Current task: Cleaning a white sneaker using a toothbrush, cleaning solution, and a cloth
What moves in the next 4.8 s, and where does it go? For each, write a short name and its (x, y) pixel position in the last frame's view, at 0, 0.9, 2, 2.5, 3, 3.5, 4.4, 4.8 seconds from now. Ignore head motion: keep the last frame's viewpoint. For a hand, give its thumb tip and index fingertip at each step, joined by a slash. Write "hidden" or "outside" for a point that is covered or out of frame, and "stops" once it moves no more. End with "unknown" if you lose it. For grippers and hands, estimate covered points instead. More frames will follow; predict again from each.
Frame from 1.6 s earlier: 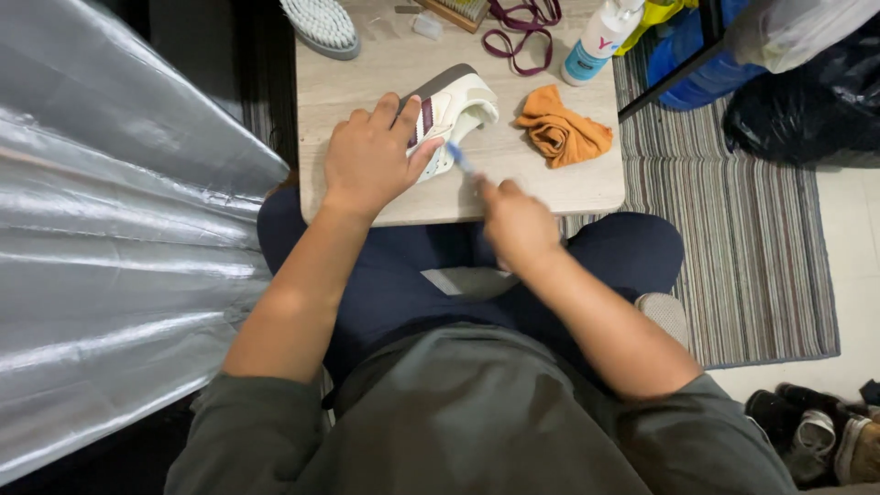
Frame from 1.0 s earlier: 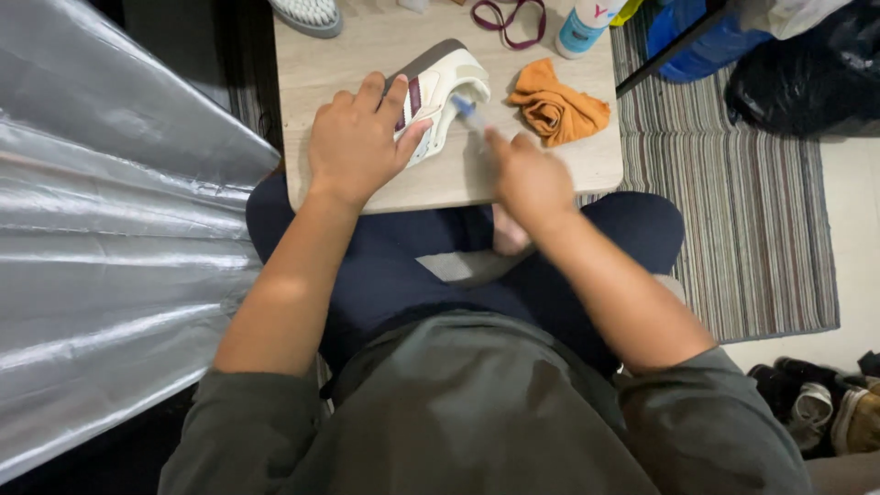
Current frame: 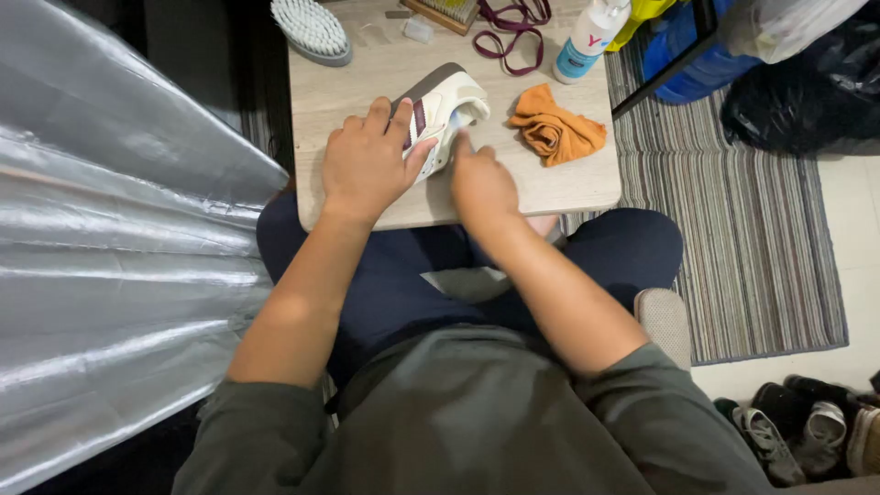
blue toothbrush: (462, 140) (447, 155) (458, 145) (443, 165) (439, 172) (461, 137) (456, 135) (465, 131)
right hand: (470, 168)/(465, 141) (454, 180)/(453, 148) (462, 175)/(461, 143) (448, 188)/(445, 158) (450, 195)/(445, 162) (468, 167)/(469, 137) (458, 167)/(465, 137) (467, 165)/(470, 129)

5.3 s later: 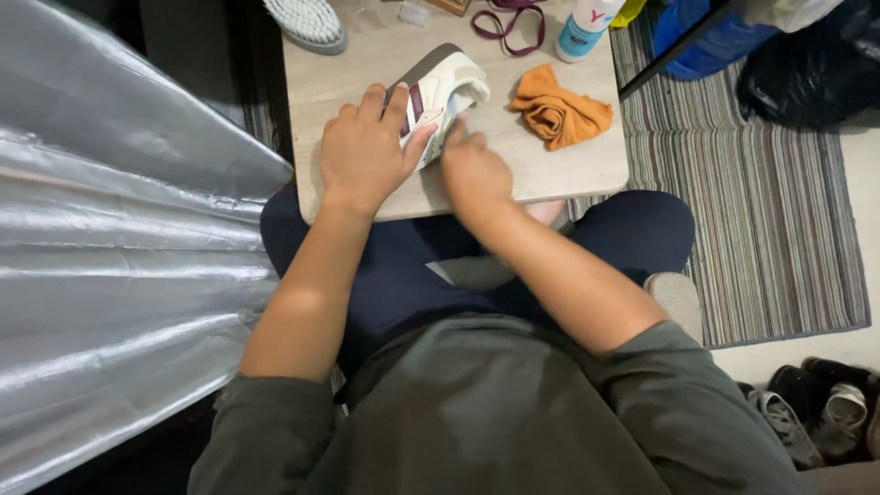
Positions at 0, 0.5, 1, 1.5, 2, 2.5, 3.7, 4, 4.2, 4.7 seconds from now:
blue toothbrush: (459, 121) (460, 124) (463, 144) (479, 117) (456, 105) (442, 96) (519, 136) (516, 133) (513, 137) (507, 154)
left hand: (430, 129)/(400, 89) (431, 124)/(397, 86) (429, 125)/(397, 86) (428, 123)/(397, 85) (426, 117)/(396, 81) (424, 112)/(390, 78) (426, 113)/(391, 78) (427, 114)/(391, 78) stops
right hand: (462, 154)/(465, 119) (468, 158)/(468, 122) (484, 174)/(474, 140) (493, 150)/(478, 122) (461, 143)/(459, 117) (435, 125)/(452, 99) (528, 157)/(535, 154) (529, 153)/(531, 124) (529, 155)/(524, 123) (517, 161)/(522, 167)

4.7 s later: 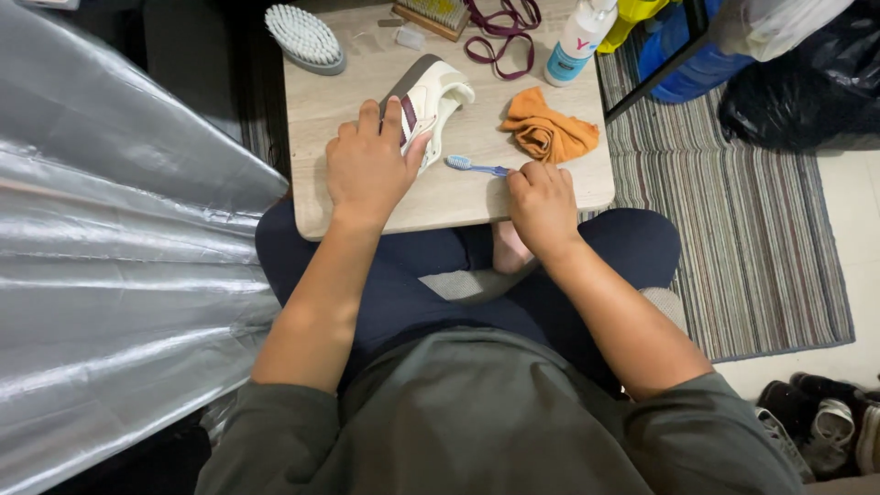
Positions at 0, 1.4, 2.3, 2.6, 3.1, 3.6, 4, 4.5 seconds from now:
blue toothbrush: (500, 170) (505, 173) (505, 173) (505, 173) (505, 173) (503, 178) (482, 161) (457, 138)
white spray bottle with blue label: (577, 44) (506, 185) (542, 113) (595, 30) (578, 57) stops
right hand: (510, 177)/(515, 183) (468, 171)/(472, 146) (518, 91)/(528, 55) outside (585, 84)/(634, 63) (532, 191)/(524, 172) (505, 186)/(488, 158) (469, 160)/(460, 137)

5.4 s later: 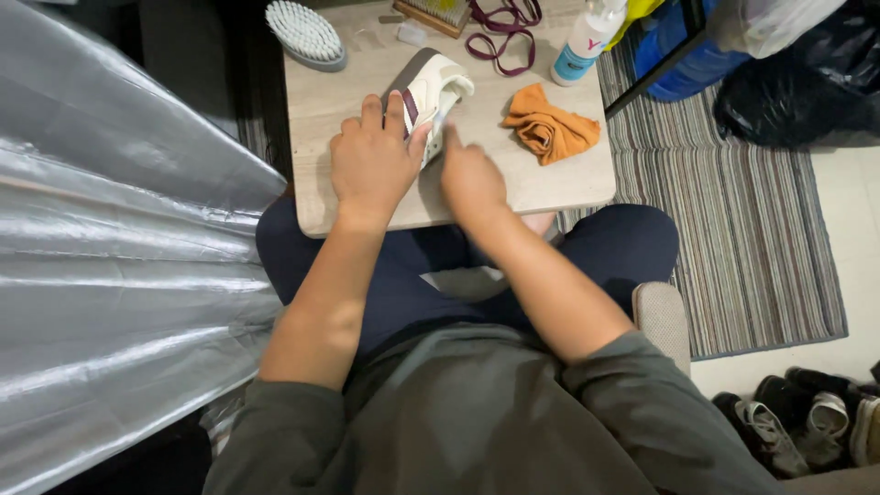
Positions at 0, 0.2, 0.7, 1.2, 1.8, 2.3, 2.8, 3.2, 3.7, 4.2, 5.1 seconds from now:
blue toothbrush: (447, 127) (447, 160) (445, 166) (451, 147) (456, 120) (441, 154) (472, 136) (471, 169) (492, 123) (470, 160) (483, 137)
right hand: (459, 163)/(454, 123) (462, 192)/(454, 153) (463, 200)/(455, 163) (465, 184)/(454, 145) (467, 152)/(452, 129) (453, 175)/(434, 149) (493, 154)/(472, 134) (498, 176)/(469, 159) (510, 158)/(492, 134) (503, 187)/(478, 154) (515, 152)/(491, 133)

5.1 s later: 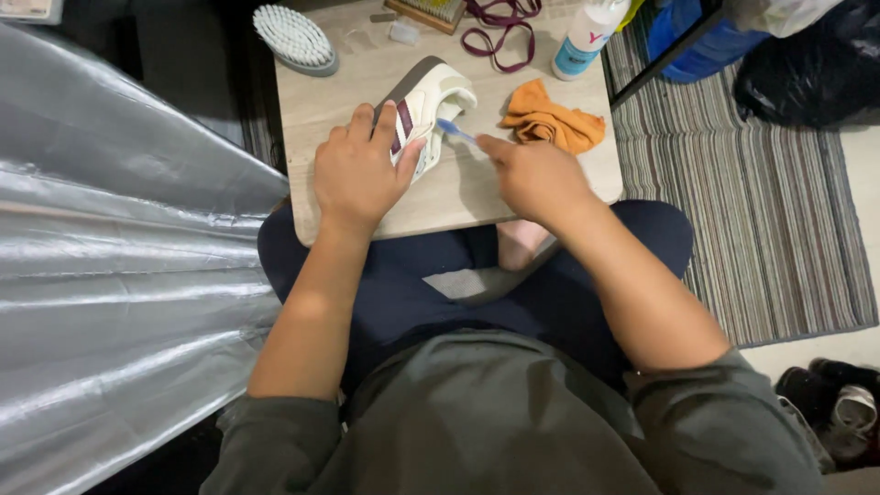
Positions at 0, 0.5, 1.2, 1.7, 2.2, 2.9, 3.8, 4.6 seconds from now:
blue toothbrush: (476, 143) (472, 132) (462, 159) (481, 128) (451, 137) (444, 177) (445, 134) (476, 139)
right hand: (511, 157)/(486, 137) (489, 168)/(474, 148) (487, 185)/(471, 167) (500, 158)/(482, 130) (462, 172)/(452, 135) (461, 206)/(447, 170) (456, 174)/(445, 135) (499, 168)/(479, 131)

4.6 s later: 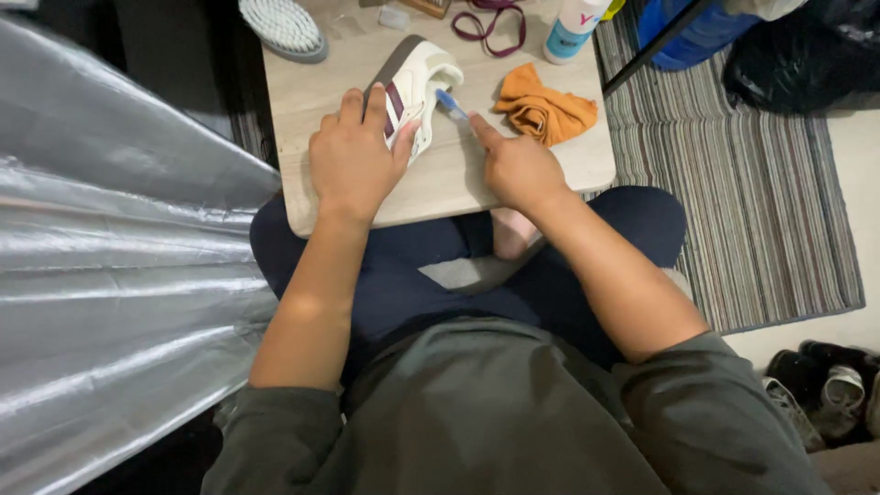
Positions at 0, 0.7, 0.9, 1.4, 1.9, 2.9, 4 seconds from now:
white sneaker with maroon stripes: (403, 102) (404, 102) (404, 104) (404, 103) (405, 102) (404, 106) (372, 116)
blue toothbrush: (469, 122) (472, 107) (466, 103) (476, 118) (451, 138) (468, 111) (453, 131)
left hand: (414, 124)/(377, 88) (411, 125)/(378, 89) (413, 129)/(381, 91) (410, 126)/(379, 88) (414, 124)/(378, 87) (411, 124)/(376, 87) (365, 97)/(349, 94)
right hand: (492, 151)/(472, 114) (497, 145)/(476, 109) (491, 132)/(470, 100) (502, 153)/(480, 116) (476, 163)/(452, 127) (484, 140)/(463, 113) (479, 145)/(456, 117)

